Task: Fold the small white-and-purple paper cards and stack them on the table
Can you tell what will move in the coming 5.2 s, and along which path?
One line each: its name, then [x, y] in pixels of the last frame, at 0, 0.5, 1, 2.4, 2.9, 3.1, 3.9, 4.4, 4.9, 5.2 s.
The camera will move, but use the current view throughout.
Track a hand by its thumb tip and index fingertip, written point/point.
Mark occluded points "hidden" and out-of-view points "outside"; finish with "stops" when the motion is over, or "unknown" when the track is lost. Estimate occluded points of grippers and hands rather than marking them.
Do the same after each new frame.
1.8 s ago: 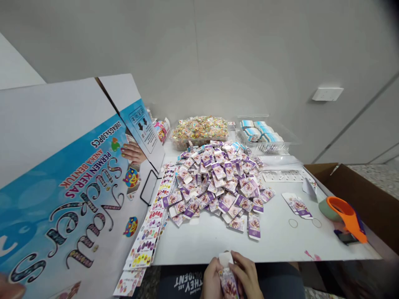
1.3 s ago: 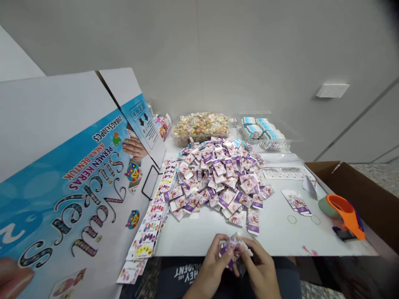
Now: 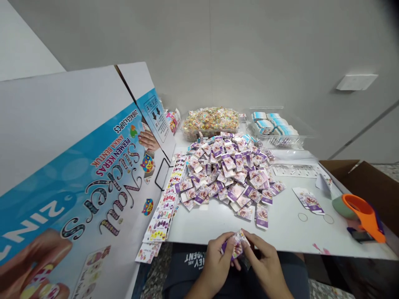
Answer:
white-and-purple paper card: [236, 245] [260, 178] stops
white-and-purple paper card: [309, 200] [309, 200] [306, 198] [238, 271] [244, 267] [242, 265] [235, 263] [236, 250] [238, 238] [236, 238]
left hand: [235, 236]/[240, 237] [223, 227]/[225, 223] [231, 229]/[234, 235] [245, 273]/[245, 276] [238, 242]/[250, 248] [238, 243]/[245, 250] [240, 246]/[243, 246] [236, 237]/[235, 223] [240, 236]/[241, 222] [238, 232]/[238, 222]
right hand: [242, 244]/[239, 233] [270, 207]/[269, 193] [303, 201]/[308, 199] [247, 280]/[241, 263] [243, 262]/[238, 264] [242, 258]/[237, 251] [243, 252]/[241, 257] [243, 240]/[237, 235] [244, 231]/[241, 229] [242, 232]/[238, 228]

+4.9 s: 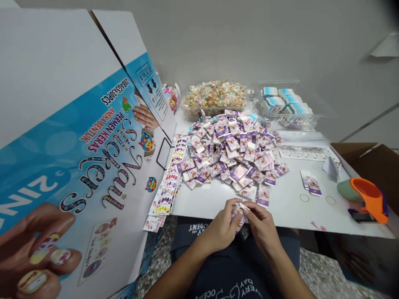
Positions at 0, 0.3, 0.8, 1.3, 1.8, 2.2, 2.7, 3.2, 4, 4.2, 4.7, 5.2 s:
white-and-purple paper card: [239, 215] [237, 215] [240, 216] [243, 216] [240, 219] [241, 220] [241, 217] [218, 172] [217, 165] stops
white-and-purple paper card: [312, 183] [312, 183] [312, 183] [312, 183] [312, 183] [312, 183] [312, 183] [310, 182] [262, 202] [242, 210] [237, 226] [243, 213]
left hand: [241, 214]/[242, 200] [238, 210]/[239, 200] [242, 212]/[243, 202] [244, 214]/[246, 201] [243, 211]/[247, 203] [243, 209]/[250, 202] [240, 208]/[239, 210] [211, 170]/[207, 177] [244, 207]/[243, 200] [251, 216]/[252, 203] [237, 212]/[239, 225] [246, 209]/[250, 215]
right hand: [244, 209]/[242, 207] [243, 210]/[239, 206] [247, 209]/[241, 204] [248, 209]/[244, 207] [246, 209]/[243, 205] [247, 210]/[242, 205] [253, 213]/[248, 207] [301, 187]/[312, 186] unknown

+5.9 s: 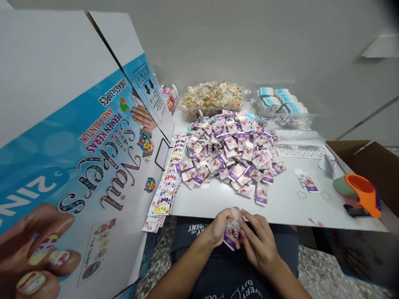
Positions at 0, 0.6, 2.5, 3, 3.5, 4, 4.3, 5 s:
white-and-purple paper card: [233, 231] [242, 216] hidden hidden hidden hidden hidden hidden
white-and-purple paper card: [307, 181] [307, 181] hidden [243, 214] [241, 229] [239, 230] [233, 224] [233, 223]
left hand: [234, 216]/[244, 221] [249, 213]/[247, 210] [217, 187]/[212, 177] [251, 232]/[247, 199] [246, 236]/[246, 235] [243, 218]/[245, 226] [231, 213]/[235, 218] [235, 211]/[235, 212]
right hand: [244, 233]/[237, 221] [252, 217]/[252, 203] unknown

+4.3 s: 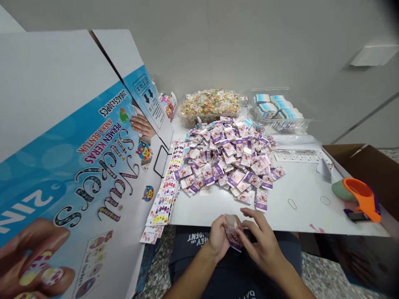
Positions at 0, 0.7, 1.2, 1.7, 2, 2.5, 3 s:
white-and-purple paper card: [234, 233] [234, 231] [239, 229] [238, 223] [235, 220] stops
left hand: [231, 221]/[236, 226] [236, 219]/[236, 220] [244, 216]/[239, 218] [239, 213]/[241, 213] [237, 215]/[240, 208] [237, 218]/[240, 201] [235, 212]/[239, 207]
right hand: [242, 229]/[239, 226] [236, 233]/[232, 230] [245, 222]/[242, 217] [243, 210]/[243, 213] [241, 210]/[243, 210] [241, 211]/[240, 211] [240, 232]/[240, 208]

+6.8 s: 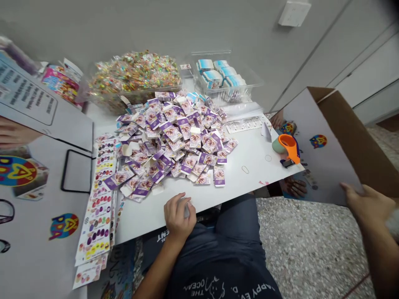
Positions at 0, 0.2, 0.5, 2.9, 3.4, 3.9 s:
large open cardboard box: [337, 149] [321, 145] [316, 145] [341, 219] hidden hidden
right hand: [340, 181]/[351, 185] [320, 172]/[329, 177] [312, 173]/[322, 179] [291, 266]/[293, 267] unknown

